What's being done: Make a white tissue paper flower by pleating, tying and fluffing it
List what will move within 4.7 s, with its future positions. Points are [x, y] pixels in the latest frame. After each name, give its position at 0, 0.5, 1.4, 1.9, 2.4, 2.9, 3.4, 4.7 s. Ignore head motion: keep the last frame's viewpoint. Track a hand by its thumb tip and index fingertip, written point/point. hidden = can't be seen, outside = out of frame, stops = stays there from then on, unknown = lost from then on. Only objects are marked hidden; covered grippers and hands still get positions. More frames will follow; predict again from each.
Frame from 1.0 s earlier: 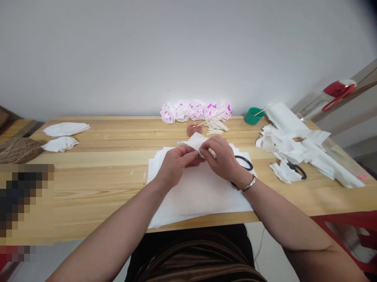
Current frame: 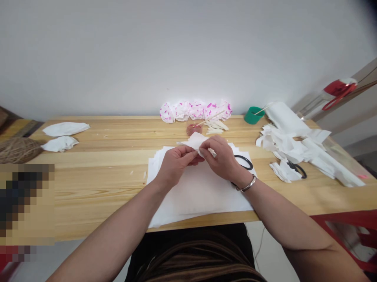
right hand: [203, 149]/[204, 153] [202, 150]/[201, 154] [201, 151]/[202, 154] [202, 150]/[202, 153] [205, 147]/[205, 150] [208, 142]/[207, 144] [202, 148]/[206, 151] [206, 143]/[207, 147]

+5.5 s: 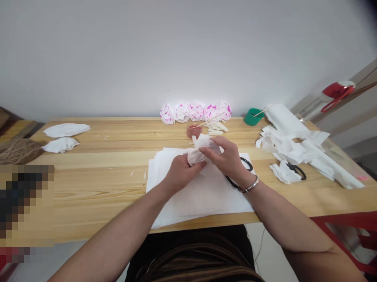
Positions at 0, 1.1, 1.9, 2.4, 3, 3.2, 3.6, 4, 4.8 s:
left hand: [206, 162]/[204, 162] [197, 153]/[198, 150] [196, 150]/[197, 146] [186, 141]/[197, 148] [198, 150]/[202, 150] [198, 150]/[198, 153] [199, 152]/[200, 154] [199, 152]/[201, 153] [198, 151]/[198, 154]
right hand: [202, 147]/[208, 150] [212, 136]/[214, 139] [212, 144]/[211, 141] [200, 156]/[199, 157] [201, 152]/[201, 154] [201, 152]/[200, 154] [202, 152]/[201, 154] stops

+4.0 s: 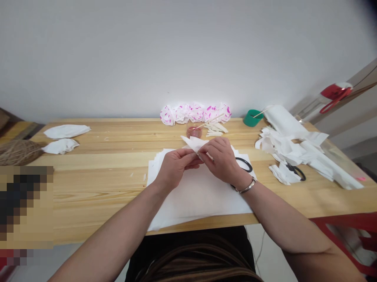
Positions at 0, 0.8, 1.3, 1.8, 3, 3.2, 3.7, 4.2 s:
right hand: [201, 153]/[201, 155] [201, 152]/[203, 156] [203, 152]/[203, 155] [202, 152]/[203, 155] [205, 150]/[205, 153] [205, 149]/[206, 151] [206, 147]/[206, 148] [202, 153]/[202, 155]

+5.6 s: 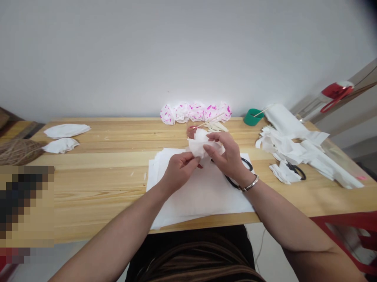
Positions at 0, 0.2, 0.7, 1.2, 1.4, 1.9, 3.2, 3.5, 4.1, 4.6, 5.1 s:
white tissue paper flower: [200, 146] [200, 147] [202, 147] [201, 145] [201, 146] [202, 149] [205, 152] [206, 153] [196, 145] stops
left hand: [200, 158]/[202, 165] [203, 163]/[203, 169] [198, 151]/[199, 164] [204, 159]/[201, 166] [206, 162]/[202, 166] [200, 156]/[200, 157] [204, 166]/[198, 172] [205, 166]/[197, 173] [192, 144]/[194, 156] [202, 156]/[204, 160] [198, 151]/[201, 155]
right hand: [206, 146]/[208, 139] [204, 150]/[202, 146] [209, 142]/[207, 146] [205, 145]/[216, 155] [206, 144]/[218, 155] [211, 138]/[211, 144] [209, 141]/[212, 145] [215, 136]/[215, 138] [201, 152]/[200, 151] [206, 146]/[206, 150] [202, 152]/[201, 154]

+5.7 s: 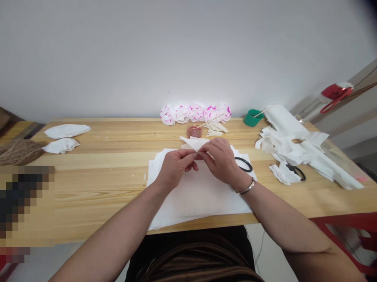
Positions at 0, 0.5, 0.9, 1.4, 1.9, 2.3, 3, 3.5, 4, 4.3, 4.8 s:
white tissue paper flower: [196, 144] [196, 144] [196, 145] [196, 145] [196, 145] [197, 146] [196, 145] [196, 147] [200, 146] [200, 147] [203, 149]
left hand: [198, 153]/[202, 154] [199, 154]/[202, 155] [199, 153]/[200, 158] [199, 154]/[200, 159] [198, 153]/[199, 158] [198, 153]/[200, 158] [200, 157]/[201, 159] [194, 147]/[194, 158] [199, 155]/[197, 169] [204, 161]/[200, 172] [196, 152]/[199, 162]
right hand: [202, 152]/[202, 155] [202, 151]/[203, 156] [201, 152]/[202, 157] [201, 151]/[202, 155] [201, 155]/[203, 158] [205, 152]/[206, 156] [202, 153]/[203, 150] [204, 151]/[203, 153] [206, 146]/[207, 145] [204, 149]/[205, 153] [214, 139]/[211, 143]

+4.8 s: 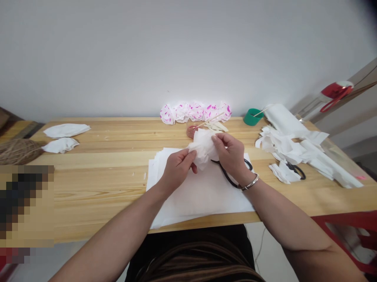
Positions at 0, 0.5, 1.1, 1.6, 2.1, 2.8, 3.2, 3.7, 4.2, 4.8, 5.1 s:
white tissue paper flower: [203, 148] [201, 147] [202, 148] [205, 149] [203, 154] [204, 152] [205, 155] [196, 144] stops
left hand: [196, 151]/[199, 161] [196, 149]/[195, 154] [202, 155]/[201, 157] [201, 155]/[200, 158] [198, 149]/[197, 161] [196, 147]/[196, 160] [198, 149]/[199, 162] [188, 141]/[195, 152] [203, 156]/[204, 162] [197, 151]/[199, 155] [198, 152]/[199, 154]
right hand: [214, 138]/[211, 142] [207, 143]/[210, 149] [211, 139]/[212, 148] [215, 136]/[214, 142] [209, 141]/[209, 146] [210, 138]/[211, 140] [216, 135]/[215, 139] [201, 153]/[201, 153] [204, 148]/[203, 150] [202, 152]/[202, 153] [202, 152]/[202, 155]

